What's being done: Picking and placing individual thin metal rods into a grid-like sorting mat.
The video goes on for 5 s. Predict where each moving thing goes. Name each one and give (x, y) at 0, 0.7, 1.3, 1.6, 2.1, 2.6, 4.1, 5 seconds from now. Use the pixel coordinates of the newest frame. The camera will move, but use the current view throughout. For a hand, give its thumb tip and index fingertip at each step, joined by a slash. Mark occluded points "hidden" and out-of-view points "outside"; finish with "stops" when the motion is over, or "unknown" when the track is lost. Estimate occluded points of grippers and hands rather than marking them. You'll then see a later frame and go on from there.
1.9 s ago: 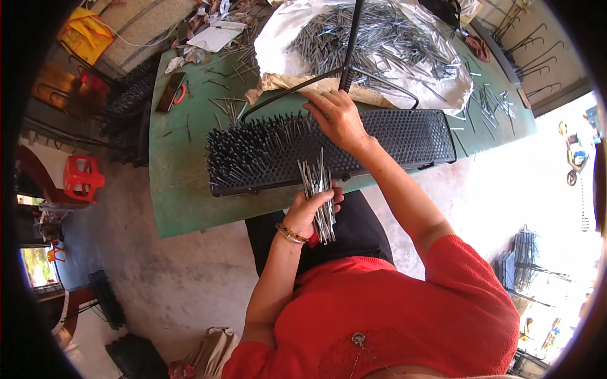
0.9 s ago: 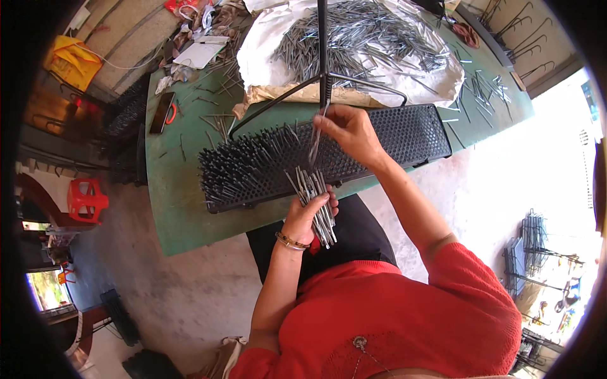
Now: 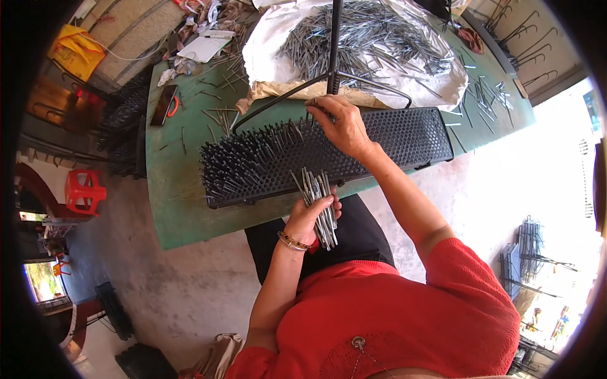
right hand: (313, 111)/(315, 106) (316, 112)/(318, 105) (310, 120)/(308, 110) (312, 120)/(314, 113) (310, 122)/(307, 112) (306, 121)/(303, 94) (308, 125)/(303, 112) (313, 112)/(314, 105)

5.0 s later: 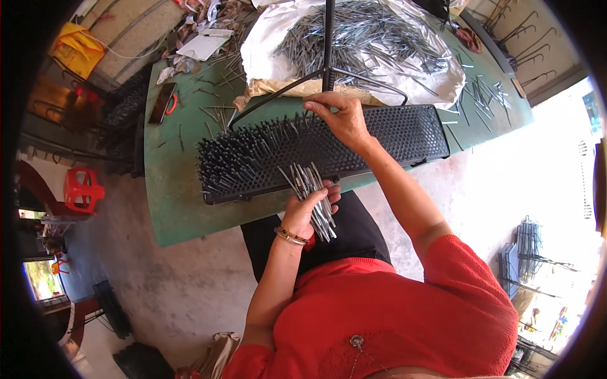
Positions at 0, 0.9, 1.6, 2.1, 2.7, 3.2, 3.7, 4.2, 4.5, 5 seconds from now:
thin metal rod: hidden hidden (324, 155) (318, 161) (305, 119) hidden hidden hidden hidden hidden
small pinch of thin metal rods: hidden hidden hidden hidden hidden hidden hidden hidden (319, 187) (291, 124)
right hand: (309, 108)/(310, 102) (304, 126)/(301, 114) (314, 140)/(318, 146) (310, 154)/(319, 159) (307, 109)/(310, 103) (304, 117)/(305, 98) (306, 116)/(302, 99) (306, 157)/(311, 149) (309, 160)/(311, 164) (290, 112)/(292, 105)

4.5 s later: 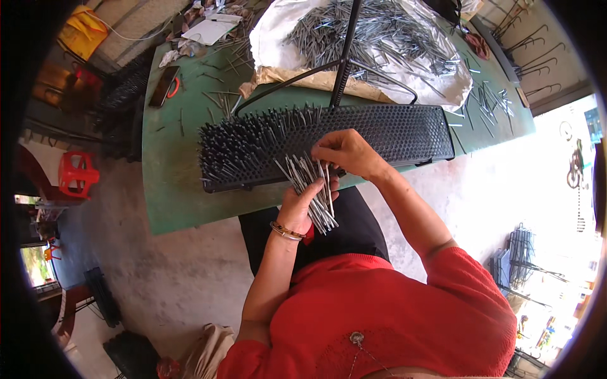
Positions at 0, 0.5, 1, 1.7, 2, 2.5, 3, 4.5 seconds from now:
small pinch of thin metal rods: (324, 180) (301, 114) (296, 118) (295, 118) hidden hidden hidden hidden
right hand: (316, 152)/(317, 156) (301, 102)/(302, 94) (295, 108)/(296, 97) (296, 110)/(295, 100) (289, 112)/(287, 102) (295, 112)/(294, 102) (292, 125)/(289, 117) (305, 117)/(301, 104)

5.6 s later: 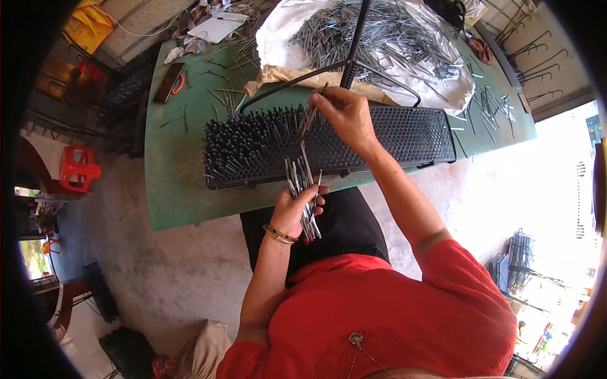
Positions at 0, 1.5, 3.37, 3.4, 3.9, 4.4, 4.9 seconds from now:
bundle of thin metal rods: (303, 195) (306, 194) (287, 197) (277, 197) (193, 188) (224, 210) (292, 212)
small pinch of thin metal rods: (311, 114) (300, 119) hidden hidden hidden hidden hidden
left hand: (314, 186)/(316, 183) (318, 187)/(322, 182) (296, 188)/(297, 181) (286, 188)/(287, 180) (198, 179)/(195, 177) (226, 203)/(234, 199) (306, 213)/(309, 208)
right hand: (315, 100)/(316, 103) (302, 120)/(297, 100) (293, 116)/(297, 103) (294, 117)/(298, 103) (299, 117)/(301, 108) (301, 118)/(304, 105) (290, 131)/(284, 118)

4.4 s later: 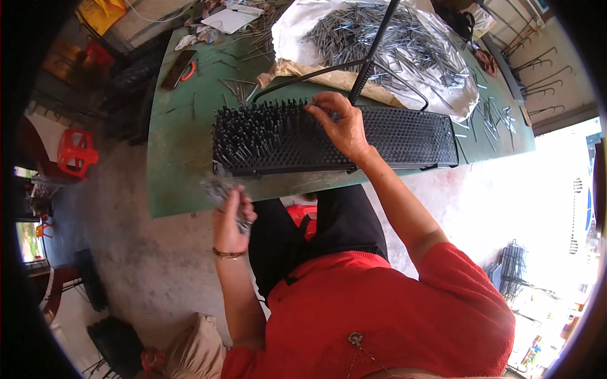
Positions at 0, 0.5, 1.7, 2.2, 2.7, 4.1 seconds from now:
bundle of thin metal rods: (229, 199) (299, 204) (298, 196) (301, 194) (300, 189) (298, 188)
left hand: (231, 191)/(240, 188) (312, 206)/(315, 202) (309, 192)/(316, 187) (311, 189)/(316, 184) (309, 186)/(315, 180) (307, 184)/(313, 177)
right hand: (314, 112)/(317, 100) (302, 124)/(297, 110) (298, 112)/(301, 103) (297, 122)/(294, 109) (300, 125)/(296, 115) (300, 161)/(303, 158)

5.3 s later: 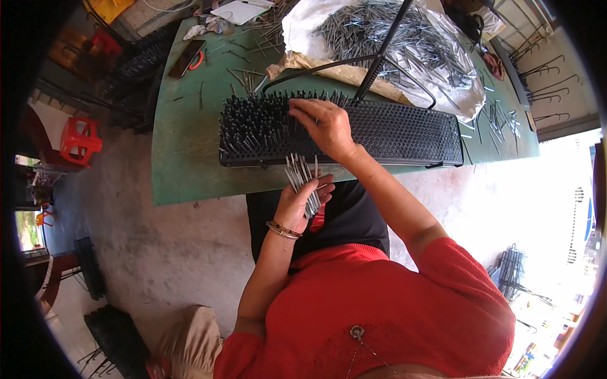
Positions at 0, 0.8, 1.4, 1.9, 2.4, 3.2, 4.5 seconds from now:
small pinch of thin metal rods: hidden (308, 164) (308, 122) hidden hidden hidden hidden
right hand: (296, 114)/(295, 103) (305, 144)/(309, 135) (309, 117)/(309, 111) (291, 107)/(292, 97) (291, 108)/(291, 101) (290, 120)/(283, 106) (330, 107)/(331, 103)

